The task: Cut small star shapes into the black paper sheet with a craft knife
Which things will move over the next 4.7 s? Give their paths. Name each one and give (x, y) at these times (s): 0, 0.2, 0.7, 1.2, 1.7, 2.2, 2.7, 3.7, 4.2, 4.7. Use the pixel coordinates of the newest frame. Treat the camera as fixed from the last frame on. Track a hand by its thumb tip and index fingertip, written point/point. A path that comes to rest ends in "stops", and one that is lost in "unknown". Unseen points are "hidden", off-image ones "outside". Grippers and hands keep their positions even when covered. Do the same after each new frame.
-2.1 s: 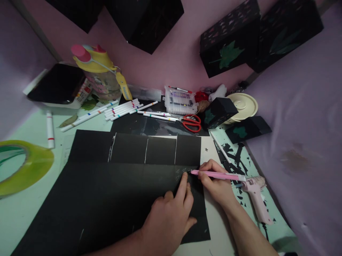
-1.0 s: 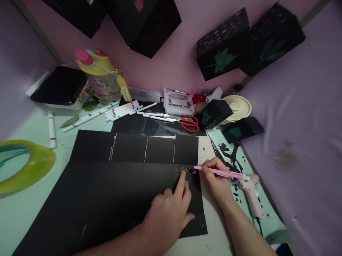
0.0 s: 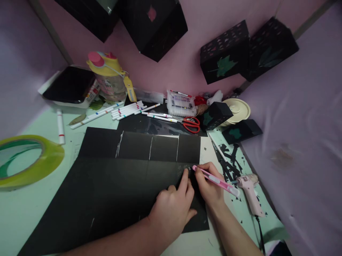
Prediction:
right hand: (197, 167)/(197, 172) (197, 167)/(197, 172) (195, 169)/(195, 173) (195, 171)/(197, 176) (198, 169)/(198, 174) (198, 169)/(199, 175) (201, 169)/(201, 174) (197, 169)/(198, 175) (197, 170)/(198, 175) (201, 166)/(200, 159)

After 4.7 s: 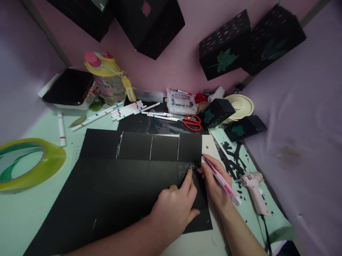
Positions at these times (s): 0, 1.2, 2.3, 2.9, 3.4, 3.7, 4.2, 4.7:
pink craft knife: (220, 179) (200, 178) (217, 176) (221, 171) stops
left hand: (196, 212)/(191, 185) (195, 212)/(193, 182) (194, 210)/(191, 184) (195, 196)/(191, 182) (193, 194)/(193, 177) stops
right hand: (203, 164)/(202, 157) (195, 167)/(196, 158) (205, 163)/(205, 155) (205, 165)/(206, 170) stops

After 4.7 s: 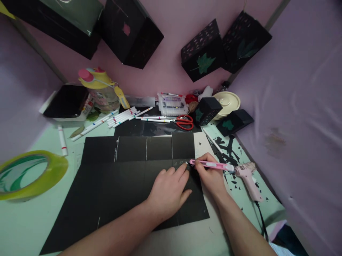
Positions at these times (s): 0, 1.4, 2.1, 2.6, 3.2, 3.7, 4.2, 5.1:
right hand: (196, 161)/(198, 166) (196, 161)/(198, 166) (199, 160)/(200, 166) (200, 158)/(200, 156) (197, 162)/(197, 164) stops

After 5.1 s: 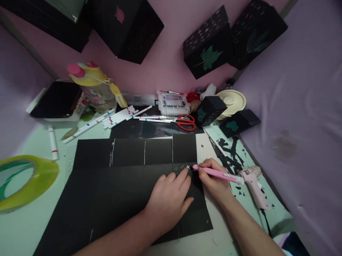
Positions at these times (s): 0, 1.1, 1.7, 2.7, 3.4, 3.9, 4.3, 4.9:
pink craft knife: (218, 174) (217, 174) (216, 174) (221, 168) (212, 176) (216, 183) (213, 185) (211, 189)
right hand: (199, 167)/(200, 171) (199, 168)/(200, 171) (198, 168)/(199, 172) (203, 162)/(202, 165) (199, 166)/(196, 157) (197, 172)/(196, 175) (195, 174)/(194, 176) (194, 174)/(193, 178)

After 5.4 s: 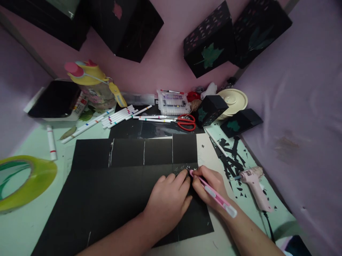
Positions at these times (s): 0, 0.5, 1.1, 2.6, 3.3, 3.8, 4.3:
pink craft knife: (212, 192) (212, 192) (209, 195) (220, 184) (217, 183) (215, 180) (201, 181)
right hand: (195, 176)/(196, 182) (195, 176)/(195, 180) (194, 176)/(194, 183) (201, 171)/(201, 175) (198, 173)/(198, 177) (198, 167)/(195, 158) (192, 168)/(186, 162)

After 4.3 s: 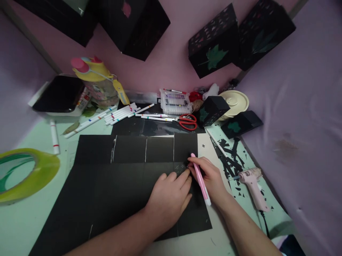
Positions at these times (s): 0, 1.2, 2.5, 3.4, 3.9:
pink craft knife: (201, 179) (198, 172) (202, 176) (226, 167) (217, 169)
right hand: (192, 167)/(186, 161) (198, 164)/(192, 153) (195, 164)/(194, 156) (213, 155)/(212, 144) (203, 162)/(204, 170)

